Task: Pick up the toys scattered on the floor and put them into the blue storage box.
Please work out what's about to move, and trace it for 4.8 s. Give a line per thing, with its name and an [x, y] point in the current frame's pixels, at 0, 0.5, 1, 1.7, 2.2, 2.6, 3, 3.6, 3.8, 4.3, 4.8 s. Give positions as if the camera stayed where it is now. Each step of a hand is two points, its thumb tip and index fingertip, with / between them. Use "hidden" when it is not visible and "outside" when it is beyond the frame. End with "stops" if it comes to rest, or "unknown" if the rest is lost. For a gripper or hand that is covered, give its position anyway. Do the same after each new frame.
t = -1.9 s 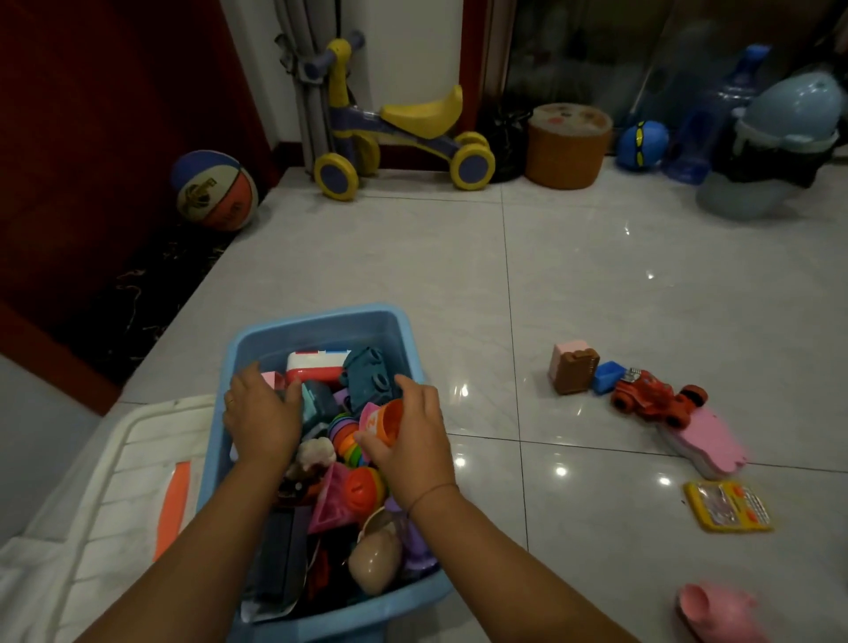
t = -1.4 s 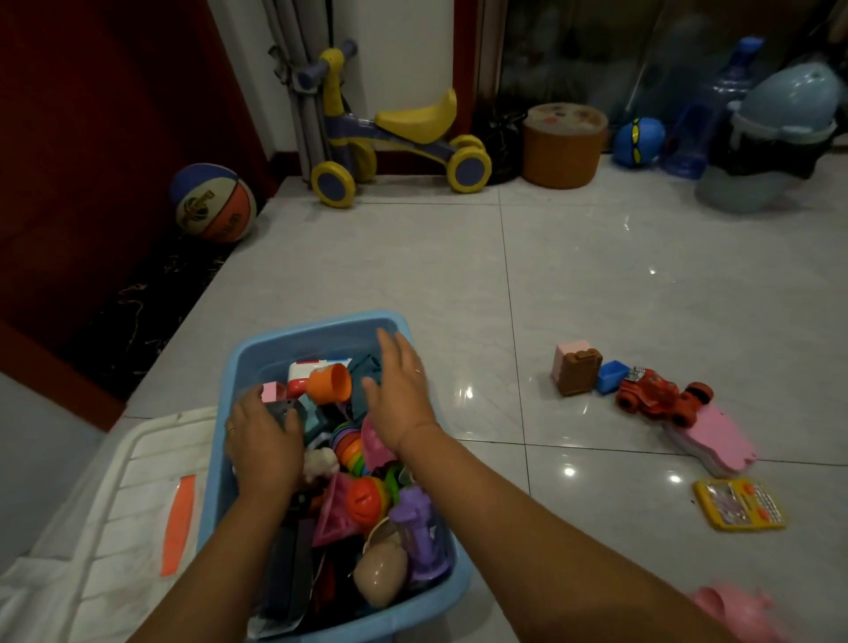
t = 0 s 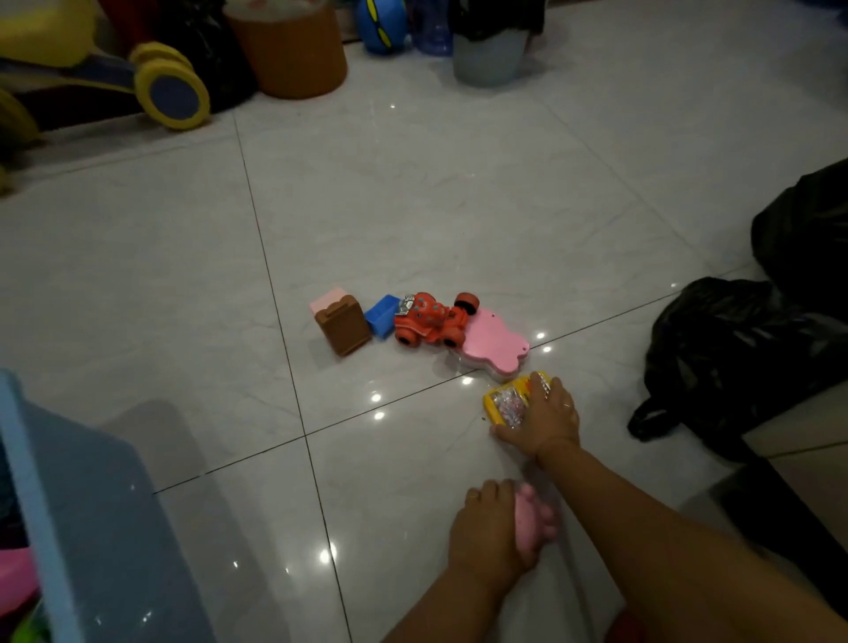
pink pig toy: [530, 522] [381, 464] outside outside stops
yellow toy phone: [517, 400] [462, 396] outside outside stops
brown and pink toy block: [341, 322] [341, 322] [341, 322] [341, 322] [352, 320] [305, 323] outside outside outside outside outside
red toy car: [435, 320] [435, 320] [435, 320] [435, 320] [427, 318] [401, 335] [111, 428] outside outside outside outside
left hand: [560, 565]/[527, 527] [400, 503]/[375, 428] outside [316, 338]/[280, 286] [349, 324]/[343, 279] [304, 338]/[295, 279] outside outside outside outside outside
right hand: [492, 422]/[540, 370] [427, 417]/[500, 370] outside [395, 373]/[418, 300] [429, 334]/[438, 294] [417, 347]/[420, 324] [140, 449]/[146, 411] outside outside outside outside

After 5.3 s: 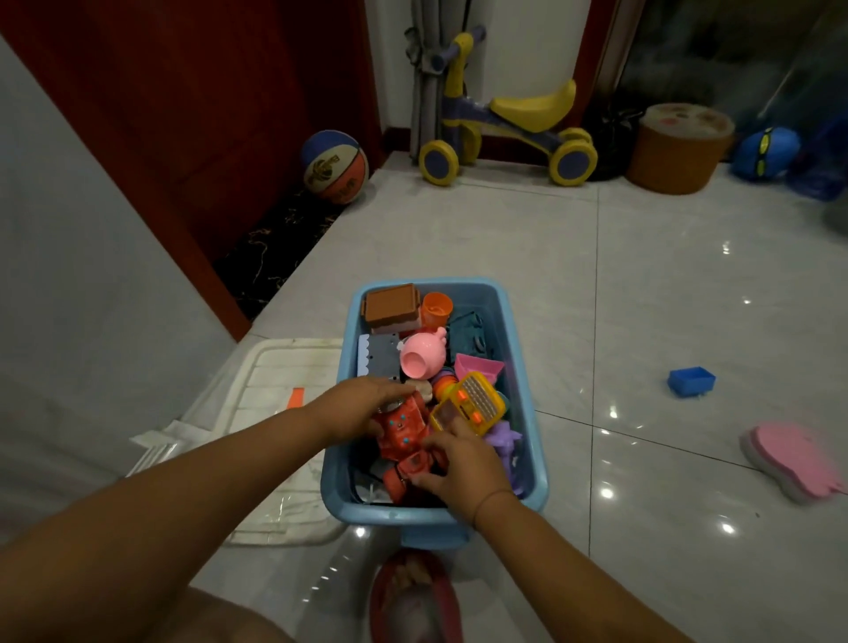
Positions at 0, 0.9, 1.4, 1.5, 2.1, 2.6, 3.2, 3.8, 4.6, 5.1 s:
yellow toy phone: [468, 407] [484, 394] stops
small blue toy bin: [690, 382] [690, 382] [690, 382] [692, 380] [681, 373] [517, 302] [384, 397] [385, 381] [396, 387] [550, 466]
pink and white bunny case: [792, 460] [792, 460] [787, 452] [784, 452] [787, 448] [601, 345] [436, 412] [441, 396] [435, 379] [664, 549]
left hand: [381, 430]/[417, 380] [556, 355]/[554, 328] [686, 386]/[675, 354] [689, 388]/[678, 356] [683, 381]/[684, 353] [504, 325]/[505, 287] [402, 427]/[387, 368] [385, 402]/[373, 369] [386, 388]/[411, 363] [354, 414]/[355, 417]
right hand: [412, 472]/[417, 437] [679, 436]/[705, 410] [766, 458]/[812, 436] [772, 461]/[812, 442] [772, 455]/[808, 450] [615, 343]/[573, 352] [446, 391]/[451, 400] [456, 376]/[482, 353] [422, 398]/[464, 359] [539, 420]/[545, 419]

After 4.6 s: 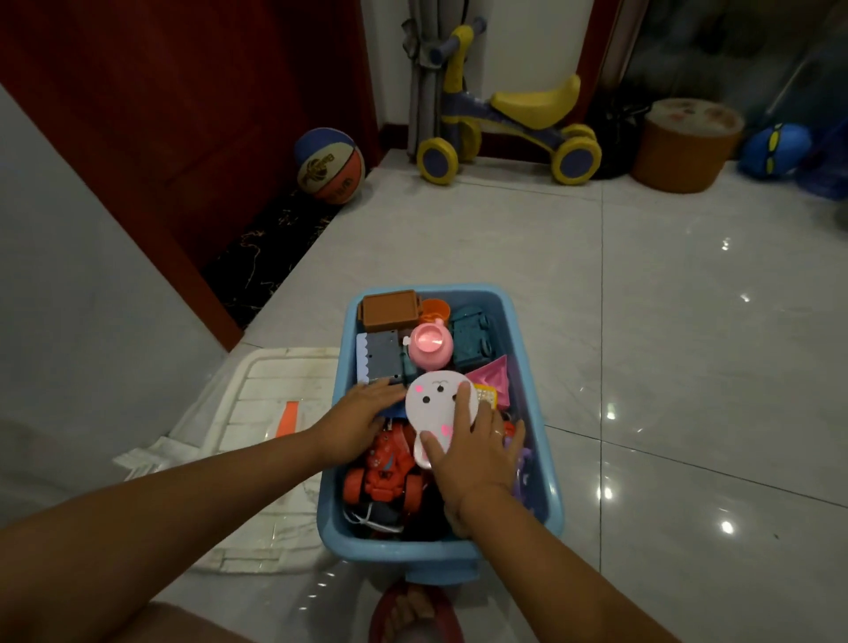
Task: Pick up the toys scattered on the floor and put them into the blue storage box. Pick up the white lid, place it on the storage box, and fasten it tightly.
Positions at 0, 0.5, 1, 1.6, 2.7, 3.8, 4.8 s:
blue storage box: [440, 422] [446, 417] [578, 469] [624, 489] [624, 489] [624, 489] [458, 552]
white lid with orange handle: [278, 431] [278, 431] [278, 431] [278, 431] [297, 442] [670, 520] [598, 480]
small blue toy bin: [395, 408] [562, 496] [562, 496] [562, 496] [562, 496] hidden hidden
pink and white bunny case: [440, 414] [702, 614] [702, 614] [702, 614] hidden hidden hidden
left hand: [385, 409]/[411, 380] [350, 438]/[352, 440] [518, 521]/[508, 497] [357, 414]/[340, 426] [247, 428]/[229, 458] [576, 503]/[536, 475] [466, 438]/[388, 451]
right hand: [424, 421]/[469, 377] [549, 443]/[555, 441] [771, 597]/[768, 593] [510, 490]/[519, 436] [330, 447]/[378, 420] [746, 575]/[802, 537] [575, 580]/[564, 609]

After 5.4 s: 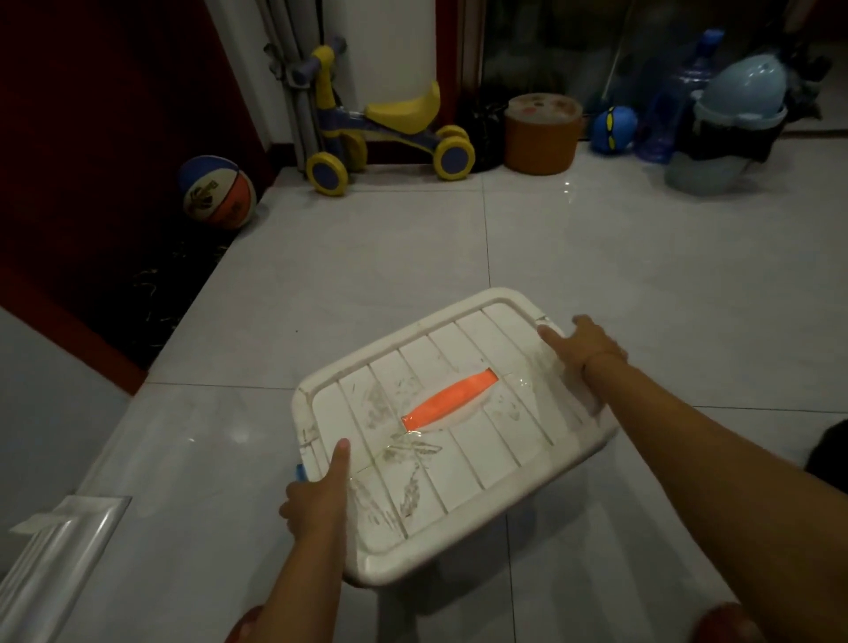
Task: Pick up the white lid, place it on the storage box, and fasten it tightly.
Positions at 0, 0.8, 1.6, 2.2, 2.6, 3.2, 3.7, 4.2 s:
blue storage box: [444, 537] [491, 529] hidden hidden hidden [446, 512] hidden hidden
white lid with orange handle: [450, 414] [470, 400] [473, 401] [473, 401] [473, 402] [407, 393] [165, 462] [18, 615]
left hand: [343, 440]/[310, 483] [357, 385]/[348, 408] [360, 376]/[348, 409] [345, 379]/[340, 404] [345, 380]/[333, 405] [286, 417]/[278, 431] [35, 616]/outside outside
right hand: [541, 326]/[578, 322] [567, 353]/[577, 380] [582, 365]/[598, 394] [583, 362]/[591, 382] [586, 363]/[596, 386] [523, 379]/[531, 383] [276, 368]/[282, 355] [156, 440]/[159, 435]

